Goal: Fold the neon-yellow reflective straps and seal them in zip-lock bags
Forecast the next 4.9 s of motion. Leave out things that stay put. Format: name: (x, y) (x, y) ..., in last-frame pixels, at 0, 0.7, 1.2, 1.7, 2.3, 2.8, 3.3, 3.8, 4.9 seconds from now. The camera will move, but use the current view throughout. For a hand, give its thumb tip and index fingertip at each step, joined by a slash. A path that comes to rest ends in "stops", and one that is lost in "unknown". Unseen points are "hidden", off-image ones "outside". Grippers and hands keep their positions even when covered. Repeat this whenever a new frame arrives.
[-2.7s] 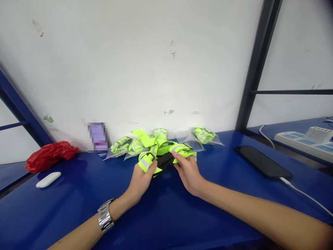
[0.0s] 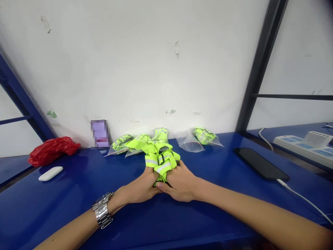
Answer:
neon-yellow reflective strap: (159, 157) (160, 160) (159, 161) (158, 161) (157, 159) (155, 164) (158, 173) (158, 169) (158, 175)
left hand: (166, 187)/(171, 173) (166, 187)/(162, 180) (158, 186)/(160, 185) (162, 186)/(161, 176) (157, 178)/(160, 175) (154, 174)/(153, 177) (155, 174)/(153, 176) (153, 190)/(159, 176) (152, 174)/(156, 170)
right hand: (158, 183)/(158, 177) (164, 170)/(169, 180) (166, 187)/(170, 180) (169, 185)/(168, 176) (164, 180)/(166, 175) (163, 171)/(166, 173) (162, 173)/(172, 178) (162, 171)/(170, 174) (164, 168)/(172, 178)

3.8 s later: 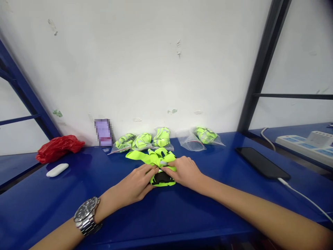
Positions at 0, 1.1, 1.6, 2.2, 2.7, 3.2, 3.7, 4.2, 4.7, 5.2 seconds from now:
neon-yellow reflective strap: (160, 165) (160, 171) (162, 169) (163, 166) (159, 166) (167, 173) (165, 179) (162, 174) (161, 175) (159, 159)
left hand: (155, 185)/(161, 172) (154, 171)/(158, 167) (154, 178)/(162, 173) (159, 176)/(166, 165) (158, 174)/(163, 163) (157, 166)/(162, 159) (156, 173)/(162, 162) (162, 186)/(161, 162) (150, 185)/(160, 169) (152, 168)/(157, 153)
right hand: (164, 167)/(171, 171) (165, 164)/(173, 174) (165, 163)/(174, 169) (169, 159)/(173, 162) (165, 175)/(162, 165) (165, 165)/(178, 168) (165, 163)/(171, 171) (164, 194)/(160, 164) (165, 187)/(165, 170) (161, 171)/(168, 158)

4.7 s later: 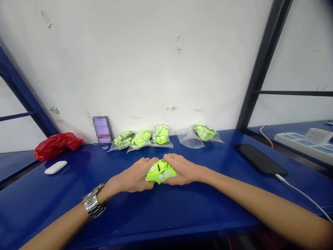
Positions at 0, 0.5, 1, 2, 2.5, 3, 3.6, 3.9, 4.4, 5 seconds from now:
neon-yellow reflective strap: (161, 172) (159, 156) (162, 148) (163, 148) (167, 152) (170, 155) (174, 147) stops
left hand: (150, 182)/(160, 166) (152, 165)/(157, 150) (156, 156)/(153, 141) (164, 146)/(161, 135) (167, 152)/(164, 137) unknown
right hand: (165, 184)/(165, 167) (160, 168)/(168, 154) (160, 157)/(173, 151) (165, 157)/(161, 143) (171, 159)/(164, 149) (174, 161)/(164, 150) (172, 153)/(172, 141) (170, 156)/(171, 147) (169, 155)/(172, 144) (172, 157)/(168, 137)

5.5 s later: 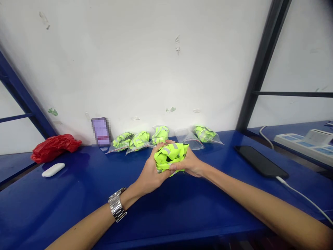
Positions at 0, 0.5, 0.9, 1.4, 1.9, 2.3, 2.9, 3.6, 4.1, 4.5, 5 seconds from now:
neon-yellow reflective strap: (171, 157) (169, 160) (169, 158) (196, 128) (203, 124) (192, 133) (184, 140) (176, 151) stops
clear zip-lock bag: (191, 140) (191, 140) (191, 140) (191, 143) (177, 165) (149, 167) (153, 152) (138, 156) (139, 151) (146, 145) (140, 150)
left hand: (176, 169)/(167, 144) (171, 176)/(163, 141) (169, 162)/(163, 140) (185, 148)/(189, 141) (196, 181)/(201, 169) (172, 170)/(168, 151) (163, 164)/(161, 139) (162, 166)/(163, 143) (167, 164)/(165, 137) (159, 154)/(159, 157) (163, 156)/(162, 161)
right hand: (172, 169)/(166, 142) (169, 174)/(163, 150) (167, 165)/(169, 149) (190, 129)/(197, 122) (197, 125)/(202, 118) (187, 135)/(190, 127) (182, 141)/(182, 136) (174, 156)/(172, 145) (174, 157)/(173, 143) (173, 157)/(179, 144) (170, 158)/(176, 144)

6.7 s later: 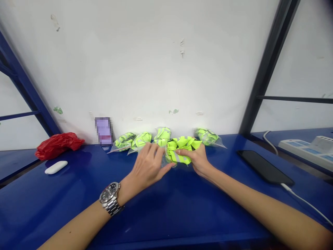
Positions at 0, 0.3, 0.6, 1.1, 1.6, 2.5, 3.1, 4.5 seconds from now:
neon-yellow reflective strap: (182, 150) (178, 153) (175, 156) (175, 155) (173, 159) (176, 156) (177, 156) (174, 156)
clear zip-lock bag: (155, 150) (145, 156) (141, 155) (153, 152) (145, 145) (150, 150) (148, 152) (139, 156)
left hand: (174, 165)/(166, 154) (168, 170)/(163, 148) (168, 165)/(165, 150) (156, 150)/(160, 147) (159, 153)/(155, 159) (167, 156)/(161, 165) (163, 154)/(160, 160) (164, 166)/(166, 147)
right hand: (177, 152)/(182, 143) (173, 157)/(178, 147) (172, 163)/(174, 150) (172, 165)/(177, 148) (170, 171)/(170, 153) (172, 164)/(180, 153) (173, 162)/(181, 151) (168, 159)/(167, 154)

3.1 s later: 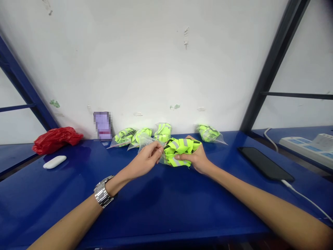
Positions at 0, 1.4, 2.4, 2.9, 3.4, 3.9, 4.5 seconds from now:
neon-yellow reflective strap: (180, 151) (177, 152) (180, 149) (173, 152) (176, 151) (170, 150) (163, 160)
clear zip-lock bag: (150, 147) (140, 151) (150, 154) (146, 154) (146, 156) (145, 154) (149, 159)
left hand: (166, 149)/(162, 156) (166, 162)/(168, 143) (172, 159)/(172, 135) (165, 162)/(164, 140) (170, 157)/(169, 141) (166, 156)/(164, 144) (173, 164)/(179, 151)
right hand: (176, 158)/(184, 147) (170, 155)/(169, 149) (170, 152)/(179, 142) (178, 159)/(173, 145) (171, 159)/(180, 149) (175, 157)/(175, 153) (173, 167)/(173, 169)

